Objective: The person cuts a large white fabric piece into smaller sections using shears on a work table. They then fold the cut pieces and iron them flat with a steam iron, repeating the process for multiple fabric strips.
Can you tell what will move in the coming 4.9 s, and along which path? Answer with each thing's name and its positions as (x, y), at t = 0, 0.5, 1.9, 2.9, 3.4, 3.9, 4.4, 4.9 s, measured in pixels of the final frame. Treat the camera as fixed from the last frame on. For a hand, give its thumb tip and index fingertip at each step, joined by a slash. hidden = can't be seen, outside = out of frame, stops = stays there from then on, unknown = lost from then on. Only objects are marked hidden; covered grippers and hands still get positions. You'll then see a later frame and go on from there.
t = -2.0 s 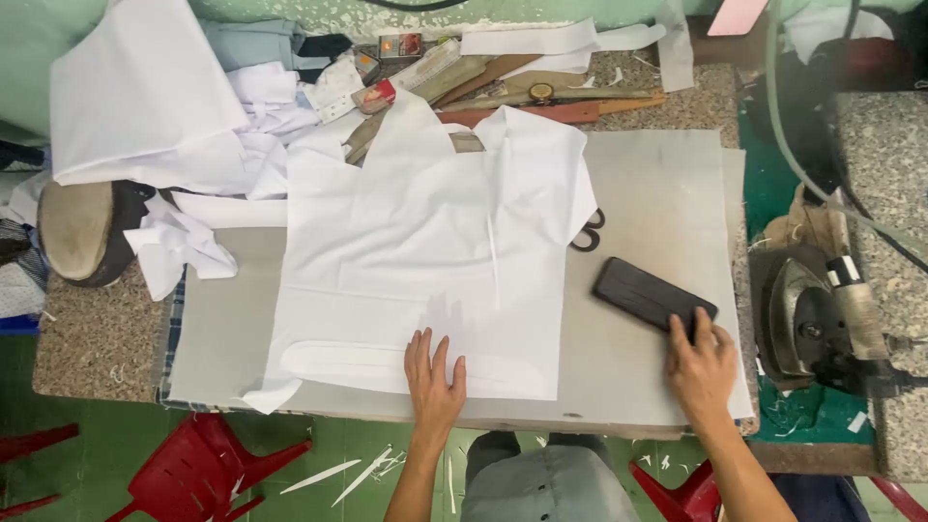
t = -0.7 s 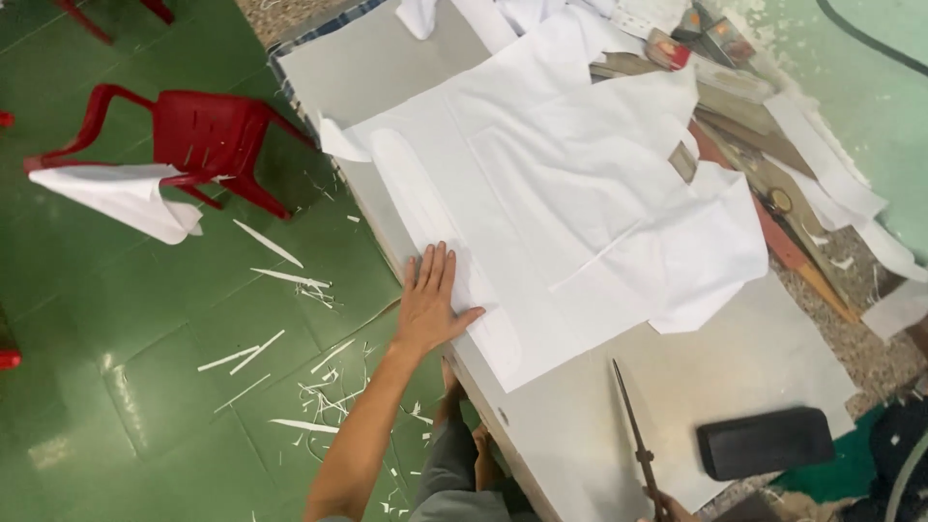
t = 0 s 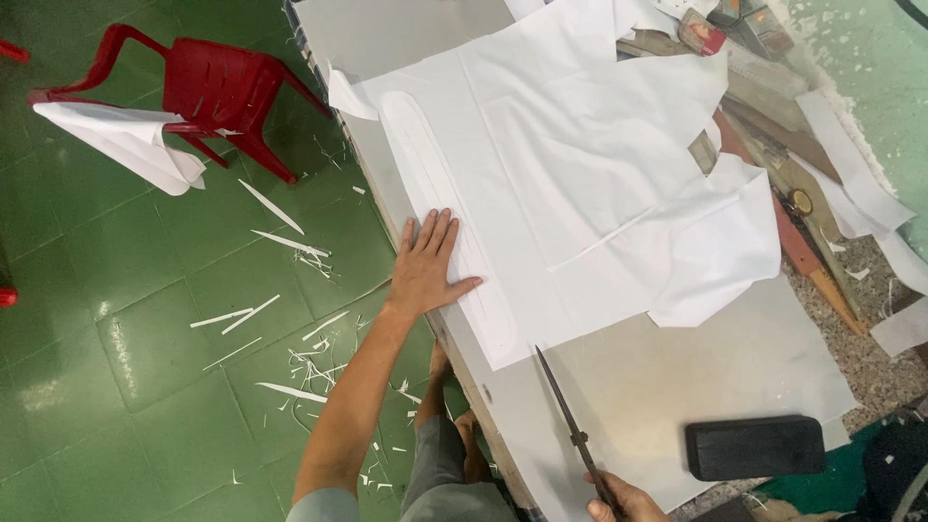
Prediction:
large dark tailor's shears: (579, 438) (541, 458) (511, 403) (470, 304) (451, 255) (430, 213) (415, 188) (416, 183)
thin white fabric trimming: hidden hidden hidden (447, 273) (448, 273) (439, 251) (435, 250) hidden
left hand: (481, 279)/(455, 218) (429, 311)/(434, 311) (463, 309)/(462, 303) (457, 307)/(454, 304) (452, 303)/(449, 305) (451, 306)/(449, 304) (447, 312)/(442, 300) (380, 156)/(357, 120)
right hand: (593, 492)/(582, 480) (566, 508)/(549, 506) (527, 436)/(536, 432) (476, 327)/(474, 353) (455, 269)/(451, 300) (428, 224)/(433, 259) (410, 196)/(419, 233) (415, 188)/(426, 232)

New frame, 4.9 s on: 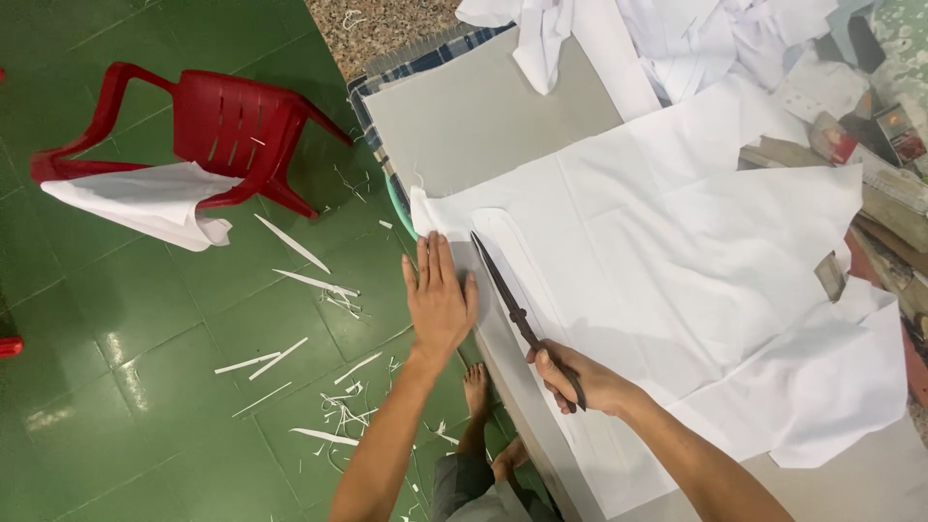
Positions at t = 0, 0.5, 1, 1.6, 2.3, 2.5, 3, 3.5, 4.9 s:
large dark tailor's shears: (518, 315) (506, 298) (490, 281) (588, 432) outside outside outside outside (627, 429)
left hand: (471, 276)/(445, 238) (480, 285)/(444, 248) (476, 284)/(439, 249) (451, 321)/(421, 294) (569, 500)/(552, 454) outside/(603, 473) outside/(600, 470) outside/(603, 473) (583, 390)/(545, 333)
right hand: (534, 344)/(537, 378) (520, 328)/(523, 361) (499, 306)/(506, 337) (619, 488)/(607, 484) outside outside outside outside (652, 482)/(629, 478)

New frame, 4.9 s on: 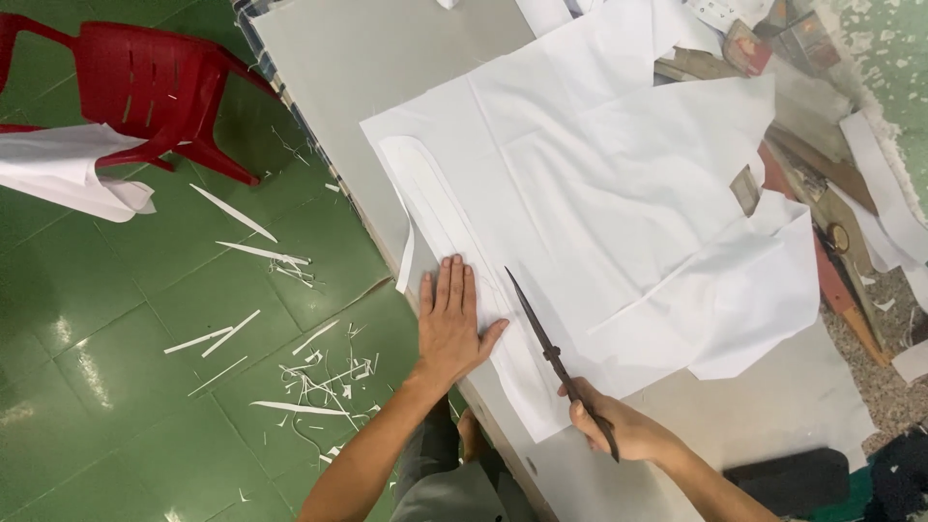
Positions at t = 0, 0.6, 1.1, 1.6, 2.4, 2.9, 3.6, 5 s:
large dark tailor's shears: (551, 352) (522, 297) (496, 246) (470, 200) (497, 229) (476, 195) (287, 180) (405, 470)
thin white fabric trimming: (406, 257) (406, 257) (406, 257) (406, 257) (353, 226) hidden hidden hidden
left hand: (507, 318)/(468, 265) (506, 316)/(468, 264) (509, 317)/(470, 264) (509, 319)/(467, 263) (360, 255)/(345, 245) (365, 107)/(378, 71) (347, 133)/(359, 116) (343, 68)/(340, 23)
right hand: (570, 397)/(556, 400) (536, 335)/(526, 345) (505, 283)/(510, 306) (478, 233)/(486, 259) (505, 262)/(515, 296) (456, 229)/(446, 245) (243, 208)/(227, 218) (355, 488)/(353, 464)

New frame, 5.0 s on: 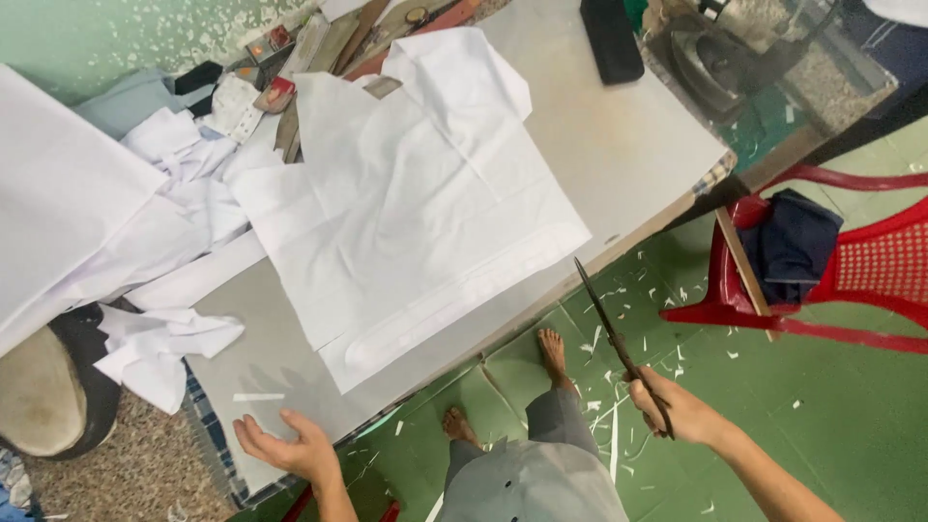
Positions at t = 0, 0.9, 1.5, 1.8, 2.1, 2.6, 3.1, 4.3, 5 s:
large dark tailor's shears: (616, 342) (605, 201) (665, 183) (664, 175) (589, 204) (534, 247) (573, 268) (502, 180) (259, 366)
white collar strip with rounded ends: (457, 297) (347, 293) (241, 288) stops
white rectangular fabric strip: hidden hidden (459, 303) (490, 286) (458, 298) (446, 312) (438, 315) (388, 336) (211, 329)
left hand: (286, 409)/(251, 412) (296, 335)/(287, 339) (578, 237)/(568, 241) (590, 230)/(591, 232) (438, 314)/(443, 312) (392, 358)/(406, 367) (518, 277)/(486, 268) (373, 340)/(365, 338) (253, 363)/(231, 356)
right hand: (629, 383)/(617, 388) (624, 241)/(619, 254) (668, 229)/(662, 248) (670, 221)/(654, 234) (615, 245)/(604, 250) (577, 277)/(572, 283) (620, 293)/(637, 299) (530, 222)/(535, 209) (345, 392)/(316, 358)

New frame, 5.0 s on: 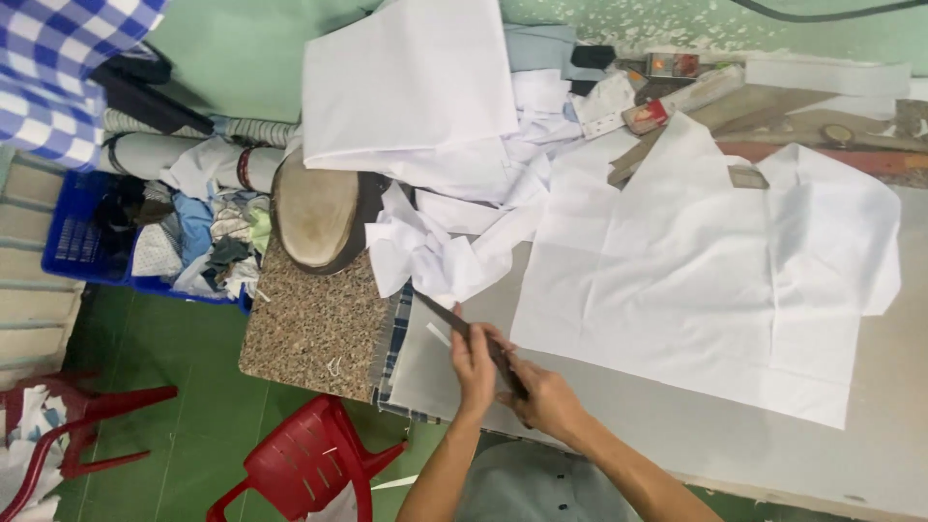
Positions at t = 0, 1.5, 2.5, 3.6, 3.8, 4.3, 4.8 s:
large dark tailor's shears: (486, 344) (383, 300) stops
large white fabric piece: (703, 276) (704, 293) (702, 334) (716, 327) stops
steam iron: outside outside outside outside outside outside (602, 383)
left hand: (474, 328)/(456, 303) (570, 393)/(543, 356) (595, 360)/(572, 325) (916, 519)/(918, 467) (888, 481)/(886, 430) (732, 391)/(708, 347) (480, 406)/(454, 378)
right hand: (507, 400)/(505, 354) (804, 452)/(832, 412) (829, 429)/(832, 433) outside outside outside (568, 388)/(580, 361)

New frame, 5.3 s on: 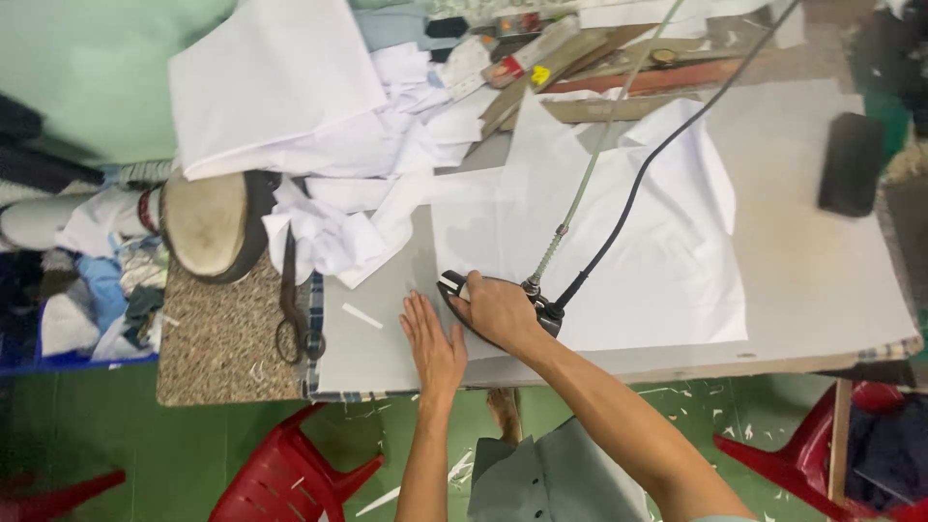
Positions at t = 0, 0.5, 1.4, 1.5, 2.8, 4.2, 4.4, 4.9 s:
steam iron: (496, 309) (675, 287) outside outside hidden outside outside hidden
long white interfacing strip: (348, 193) (348, 193) (348, 193) (348, 193) (256, 195) (586, 324) (587, 327) (596, 321)
left hand: (456, 325)/(424, 297) (490, 306)/(460, 279) (585, 298)/(552, 266) (592, 303)/(559, 271) (265, 179)/(263, 179) (490, 325)/(481, 312) (494, 327)/(473, 308) (312, 293)/(286, 291)
right hand: (455, 303)/(478, 296) (645, 259)/(665, 268) outside outside (641, 276)/(665, 251) (684, 318)/(700, 324) (685, 313)/(724, 307) (593, 294)/(611, 266)

